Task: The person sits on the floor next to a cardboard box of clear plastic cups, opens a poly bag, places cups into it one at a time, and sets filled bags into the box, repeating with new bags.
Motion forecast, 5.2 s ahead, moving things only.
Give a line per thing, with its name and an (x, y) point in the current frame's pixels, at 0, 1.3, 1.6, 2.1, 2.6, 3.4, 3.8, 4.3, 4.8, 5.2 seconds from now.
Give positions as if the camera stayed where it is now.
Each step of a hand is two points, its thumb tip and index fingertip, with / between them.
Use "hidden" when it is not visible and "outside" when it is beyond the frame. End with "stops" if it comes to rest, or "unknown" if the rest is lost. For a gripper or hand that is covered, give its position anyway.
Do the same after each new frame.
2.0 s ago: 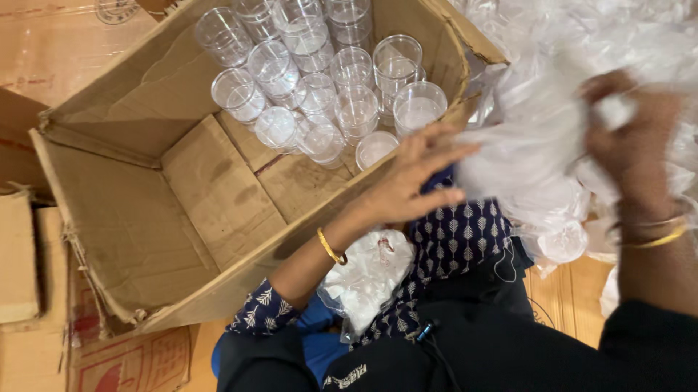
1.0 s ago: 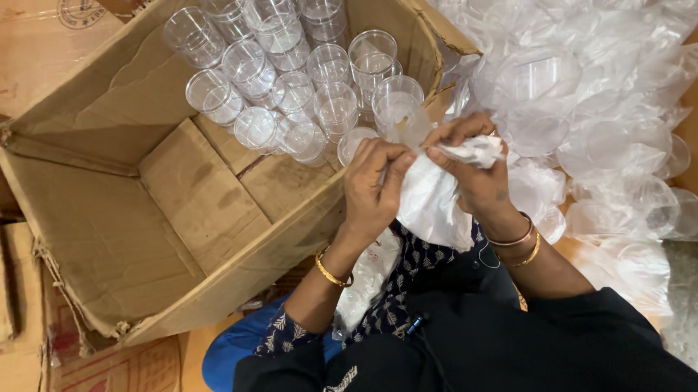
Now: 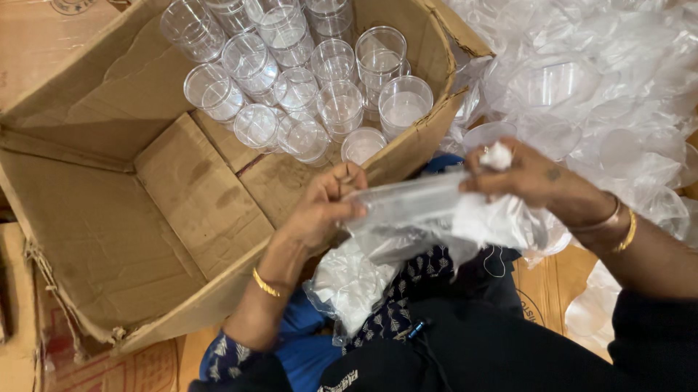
bunch of white poly bags: (487, 215) (513, 65) (517, 77) (495, 85) (570, 97) (485, 125) (457, 142) (450, 140) (442, 178) (476, 171)
clear poly bag: (406, 218) (404, 107) (408, 103) (422, 153) (505, 135) hidden hidden hidden hidden hidden
clear poly bag: hidden hidden hidden hidden hidden hidden hidden hidden (421, 152) (417, 204)
clear plastic cup: (406, 105) (391, 113) (383, 49) (413, 117) (495, 149) hidden hidden hidden hidden hidden
left hand: (364, 209)/(363, 185) (375, 98)/(377, 94) (363, 62)/(348, 49) (378, 108)/(397, 75) (440, 176)/(451, 146) (381, 73)/(369, 38) (400, 84)/(397, 49) (441, 122)/(439, 97) (411, 138)/(412, 145) (363, 149)/(358, 134)
right hand: (458, 178)/(474, 176) (417, 72)/(427, 65) (439, 55)/(441, 52) (459, 74)/(463, 83) (546, 94)/(544, 83) (505, 97)/(518, 87) (466, 113)/(476, 99) (455, 103)/(469, 99) (449, 99)/(438, 112) (445, 138)/(468, 139)

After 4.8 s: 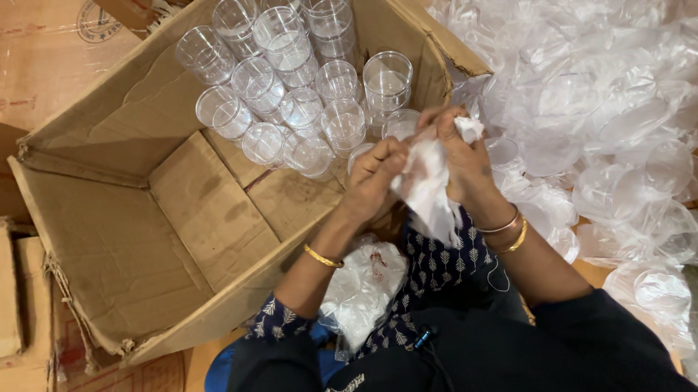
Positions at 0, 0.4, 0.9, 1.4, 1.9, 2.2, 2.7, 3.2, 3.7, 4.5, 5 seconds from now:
bunch of white poly bags: (440, 194) (474, 187) (499, 64) (484, 77) (461, 108) (450, 123) (645, 60) (513, 130) (472, 159) (435, 196) (436, 219)
clear poly bag: (418, 169) (416, 220) (398, 97) (377, 99) (377, 130) (421, 213) (601, 64) hidden hidden hidden hidden
clear plastic cup: (387, 77) (387, 77) (387, 77) (359, 58) (371, 93) (420, 239) (596, 75) hidden hidden hidden hidden
clear plastic cup: (344, 122) (344, 122) (344, 122) (344, 122) (344, 122) (344, 122) (344, 122) (348, 118) (372, 157) (356, 165) (356, 165)
left hand: (407, 156)/(408, 163) (362, 167)/(358, 152) (363, 78)/(357, 75) (337, 63)/(337, 51) (331, 103)/(353, 65) (416, 207)/(436, 192) (347, 115)/(341, 106) (364, 139)/(347, 103) (377, 171)/(370, 141) (416, 167)/(412, 163) (400, 187)/(404, 187)
right hand: (445, 119)/(435, 130) (442, 155)/(465, 156) (411, 74)/(412, 70) (394, 50)/(397, 49) (427, 95)/(427, 96) (430, 121)/(424, 109) (637, 48)/(647, 27) (542, 110)/(559, 95) (488, 129)/(500, 122) (432, 161)/(443, 156) (431, 156)/(427, 166)

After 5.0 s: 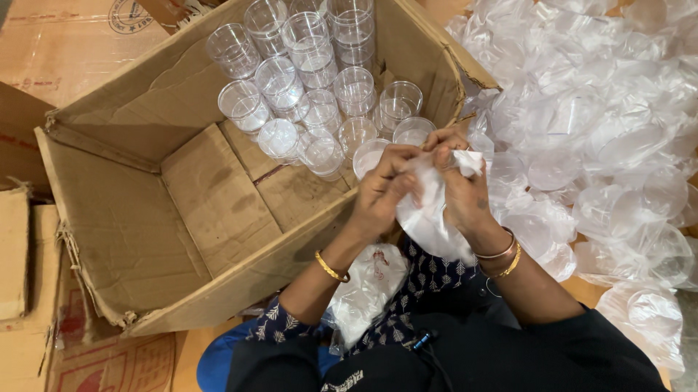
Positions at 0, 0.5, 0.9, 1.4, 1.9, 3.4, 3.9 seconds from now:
bunch of white poly bags: (442, 212) (442, 219) (444, 184) (473, 116) (485, 113) (646, 94) (472, 211)
clear poly bag: (420, 185) (391, 254) (387, 207) (368, 155) (378, 159) (585, 111) hidden
clear plastic cup: (371, 159) (371, 159) (371, 159) (371, 159) (359, 162) (575, 125) hidden
left hand: (410, 178)/(414, 179) (350, 177)/(353, 173) (339, 178)/(338, 168) (345, 164)/(349, 166) (369, 178)/(358, 162) (395, 199)/(401, 178) (386, 339)/outside
right hand: (441, 151)/(437, 162) (418, 189)/(440, 192) (415, 153)/(425, 154) (387, 142)/(391, 135) (401, 149)/(406, 141) (623, 97)/(636, 82) (481, 192)/(476, 175)

